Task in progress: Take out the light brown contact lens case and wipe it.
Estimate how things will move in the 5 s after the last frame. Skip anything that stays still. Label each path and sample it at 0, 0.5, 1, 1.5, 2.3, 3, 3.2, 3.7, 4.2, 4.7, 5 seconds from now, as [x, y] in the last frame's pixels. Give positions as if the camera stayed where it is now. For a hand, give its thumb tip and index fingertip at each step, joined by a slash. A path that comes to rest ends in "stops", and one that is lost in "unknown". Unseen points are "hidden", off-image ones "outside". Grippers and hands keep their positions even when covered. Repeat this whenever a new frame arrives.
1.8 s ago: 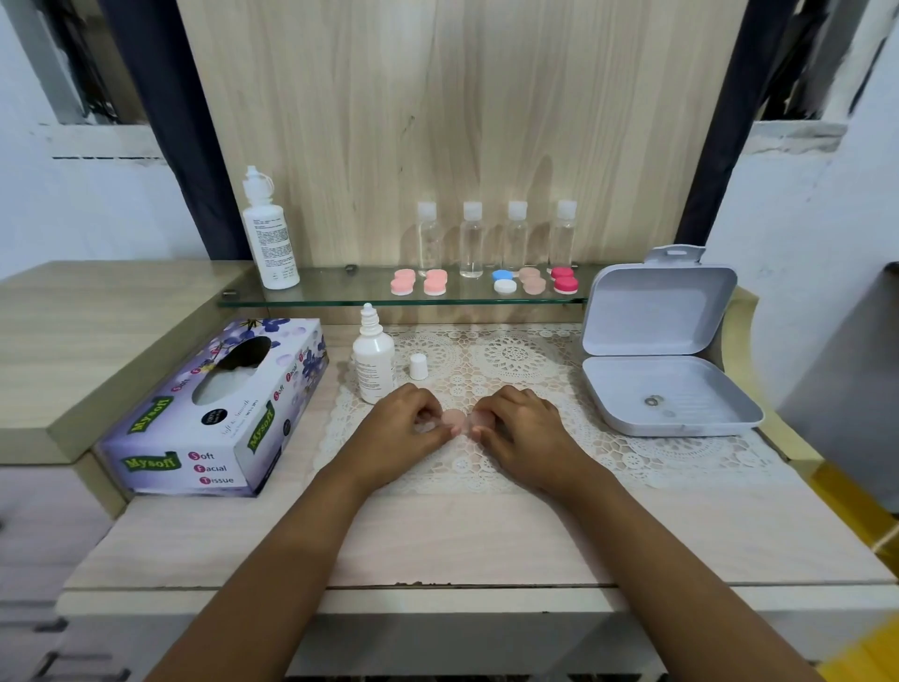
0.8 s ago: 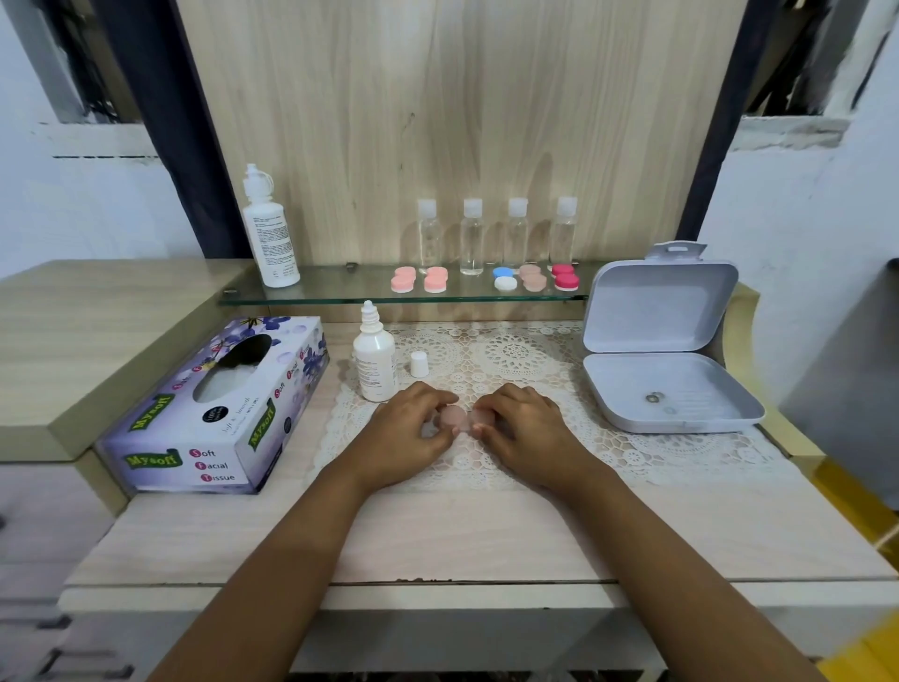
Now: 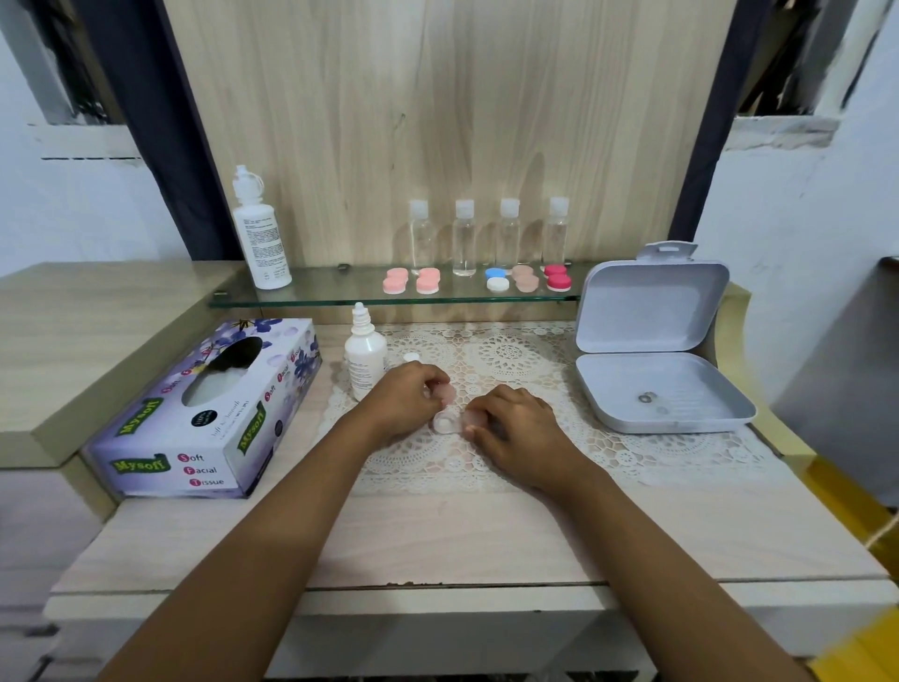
light brown lens case cap: [473, 418] [473, 419] [471, 418] [471, 419] [470, 418] [471, 418] [471, 418] [472, 417] [474, 413] [489, 391] [481, 400]
left hand: [441, 396]/[448, 376] [443, 411]/[448, 391] [455, 424]/[448, 407] stops
right hand: [466, 420]/[462, 408] [465, 421]/[461, 407] [449, 423]/[467, 403] [470, 423]/[470, 419] [455, 426]/[462, 393] [464, 421]/[466, 402] [464, 428]/[461, 398] [467, 426]/[464, 404] [467, 415]/[467, 406] [488, 390]/[497, 391] [486, 398]/[485, 398]

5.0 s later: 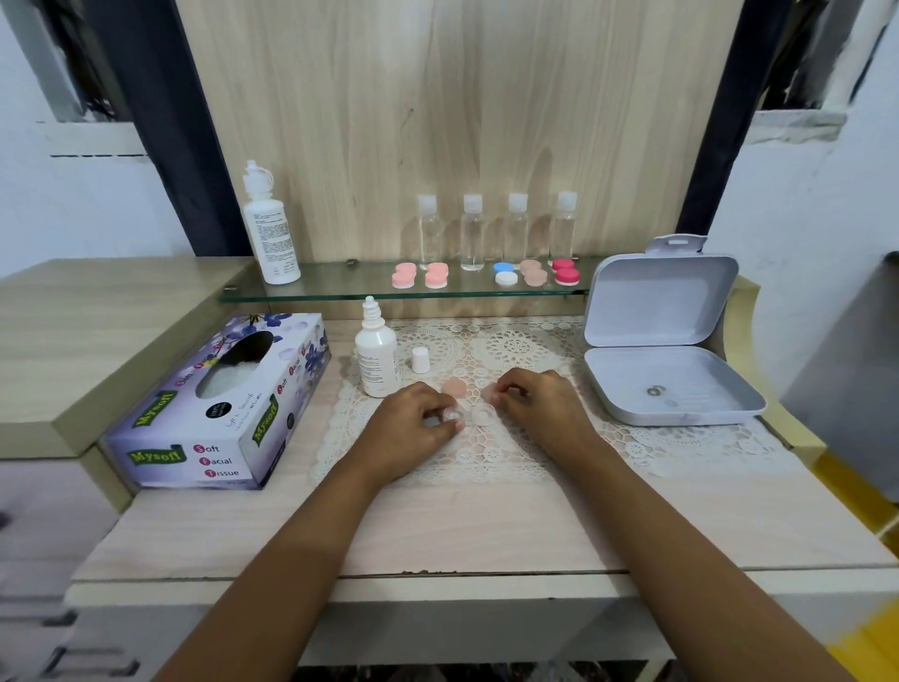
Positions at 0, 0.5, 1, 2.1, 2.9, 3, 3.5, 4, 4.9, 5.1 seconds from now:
translucent contact lens case base: [465, 416] [468, 416] [521, 383] hidden [536, 377] [503, 392] [480, 415] stops
left hand: [461, 416]/[459, 401] [463, 417]/[458, 394] [460, 411]/[441, 381] [456, 412]/[442, 385] [457, 411]/[443, 384] [457, 411]/[443, 384] [437, 405]/[446, 401] [307, 303]/[321, 295] [253, 365]/[266, 363] [246, 364]/[259, 365]
right hand: [495, 392]/[494, 391] [475, 425]/[479, 395] [508, 386]/[515, 369] [687, 400]/[656, 372] [515, 384]/[523, 360] [500, 396]/[507, 373] [490, 422]/[495, 405] stops

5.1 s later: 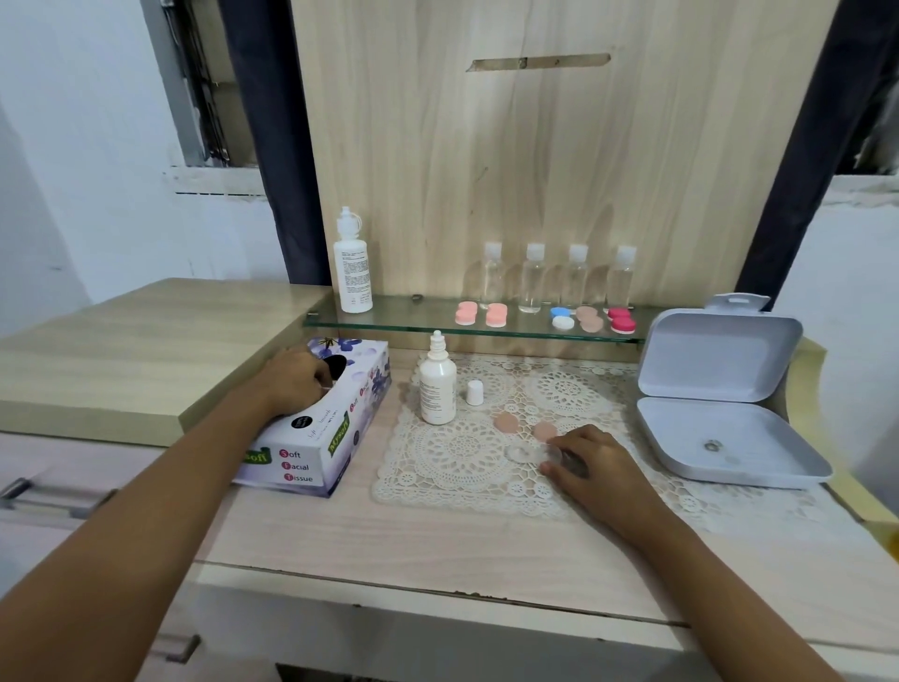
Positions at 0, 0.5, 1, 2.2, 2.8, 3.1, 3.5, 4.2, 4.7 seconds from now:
white facial tissue: hidden [327, 375] [346, 369] [472, 459] [503, 464] [511, 456] [523, 457] [523, 452] [530, 452]
left hand: [320, 382]/[330, 384] [320, 362]/[325, 361] [352, 349]/[357, 355] [510, 419]/[526, 415] [526, 444]/[521, 448] [523, 463]/[525, 461] [527, 464]/[526, 462] [514, 449]/[521, 447] [532, 449]/[527, 444]

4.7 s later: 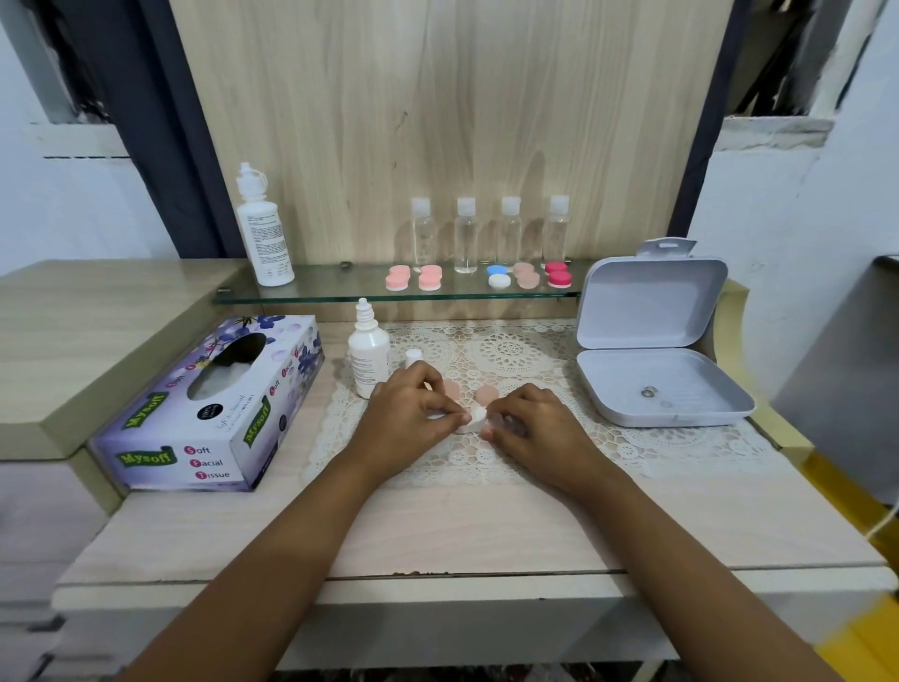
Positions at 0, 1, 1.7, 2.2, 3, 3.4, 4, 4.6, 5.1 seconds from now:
translucent contact lens case base: [476, 423] [475, 424] [476, 422] [475, 422] [486, 379] [484, 388] [463, 414] stops
white facial tissue: [471, 418] [470, 421] [467, 419] [464, 417] [458, 402] [462, 418] [509, 401] [481, 413] [484, 415]
left hand: [473, 414]/[467, 410] [464, 426]/[460, 428] [467, 426]/[460, 426] [454, 409]/[459, 409] [474, 396]/[472, 390] [469, 391]/[478, 392] [470, 423]/[464, 394] [471, 427]/[463, 415] [472, 428]/[469, 411]
right hand: [480, 427]/[484, 416] [480, 427]/[485, 417] [481, 426]/[484, 417] [483, 428]/[486, 419] [486, 385]/[494, 391] [471, 401]/[476, 381] [522, 399]/[494, 381] [486, 423]/[481, 417] [486, 428]/[481, 413]

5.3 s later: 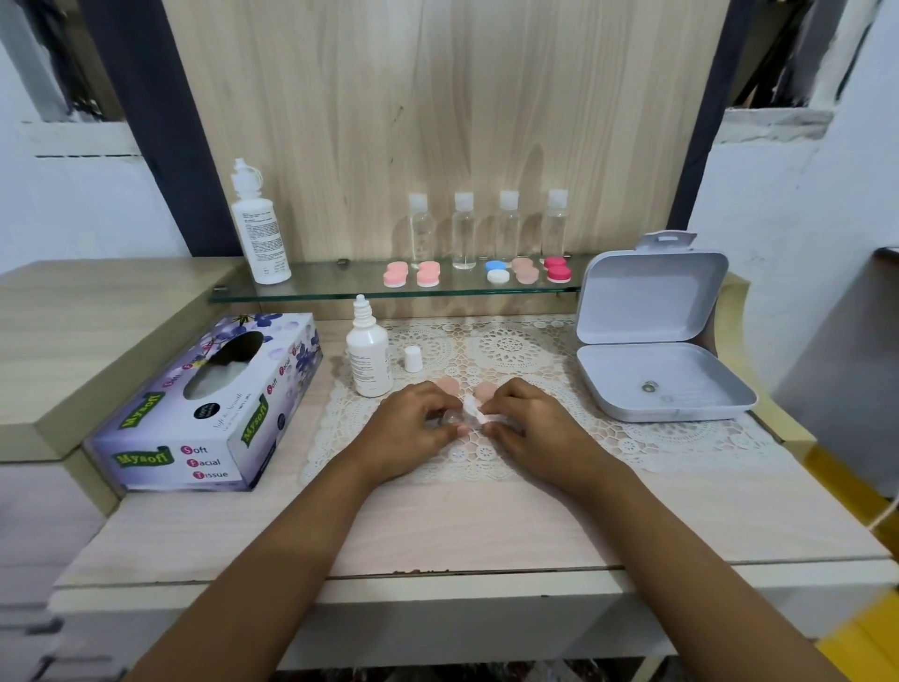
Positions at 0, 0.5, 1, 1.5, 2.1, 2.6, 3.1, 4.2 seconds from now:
translucent contact lens case base: [464, 418] [463, 416] [462, 416] [462, 417] [462, 417] [473, 413] [473, 393] [470, 392]
white facial tissue: [482, 412] [477, 407] [480, 412] [479, 406] [476, 409] [501, 387] [509, 379] [487, 381]
left hand: [469, 425]/[466, 407] [468, 423]/[469, 406] [467, 424]/[466, 407] [467, 423]/[466, 405] [467, 423]/[470, 406] [469, 417]/[467, 398] [475, 404]/[471, 383] [471, 408]/[467, 375]
right hand: [485, 422]/[479, 407] [484, 422]/[481, 404] [483, 422]/[480, 407] [488, 412]/[484, 404] [479, 414]/[478, 405] [491, 388]/[495, 390] [493, 378]/[500, 376] [493, 385]/[497, 389]

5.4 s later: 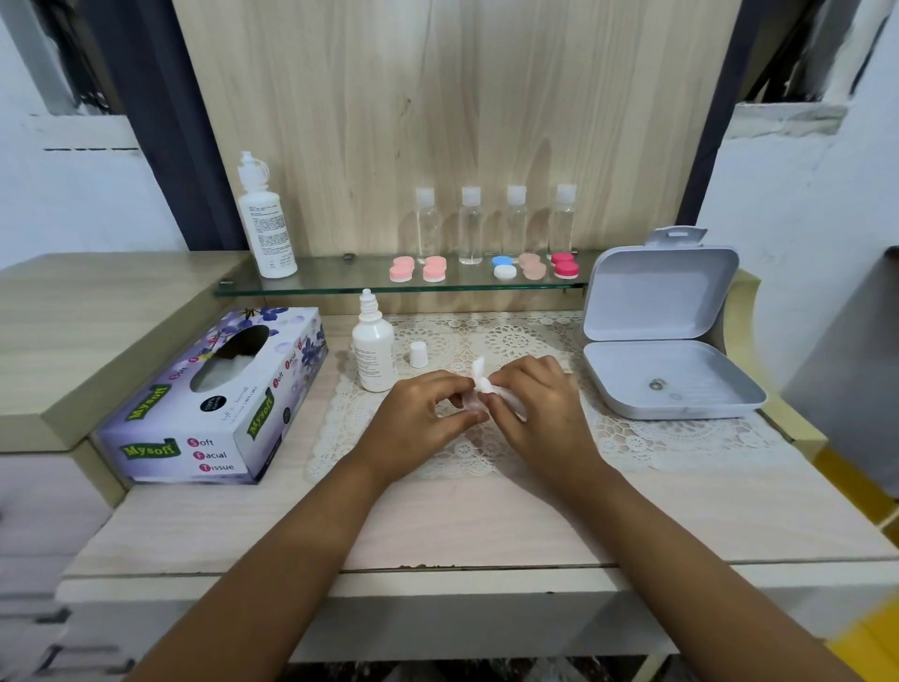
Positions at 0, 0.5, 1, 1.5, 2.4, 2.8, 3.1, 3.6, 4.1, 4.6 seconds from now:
translucent contact lens case base: [475, 399] [476, 390] [472, 379] [480, 380] [470, 409] [476, 410] [476, 410] [476, 410] [476, 410] hidden
white facial tissue: [489, 385] [497, 387] [516, 385] [517, 373] [490, 404] [535, 384] [530, 365] [541, 387] [517, 390] [411, 379]
left hand: [487, 414]/[481, 394] [479, 406]/[476, 374] [472, 394]/[467, 362] [475, 396]/[475, 362] [462, 417]/[465, 407] [469, 413]/[465, 379] [471, 416]/[463, 380] [477, 424]/[451, 384] [447, 424]/[434, 398] [347, 462]/[350, 422]
right hand: [487, 389]/[486, 385] [492, 390]/[497, 388] [509, 387]/[513, 385] [505, 374]/[506, 372] [495, 408]/[481, 403] [527, 383]/[508, 356] [537, 396]/[523, 355] [549, 394]/[534, 367] [522, 394]/[506, 370] [412, 404]/[394, 377]

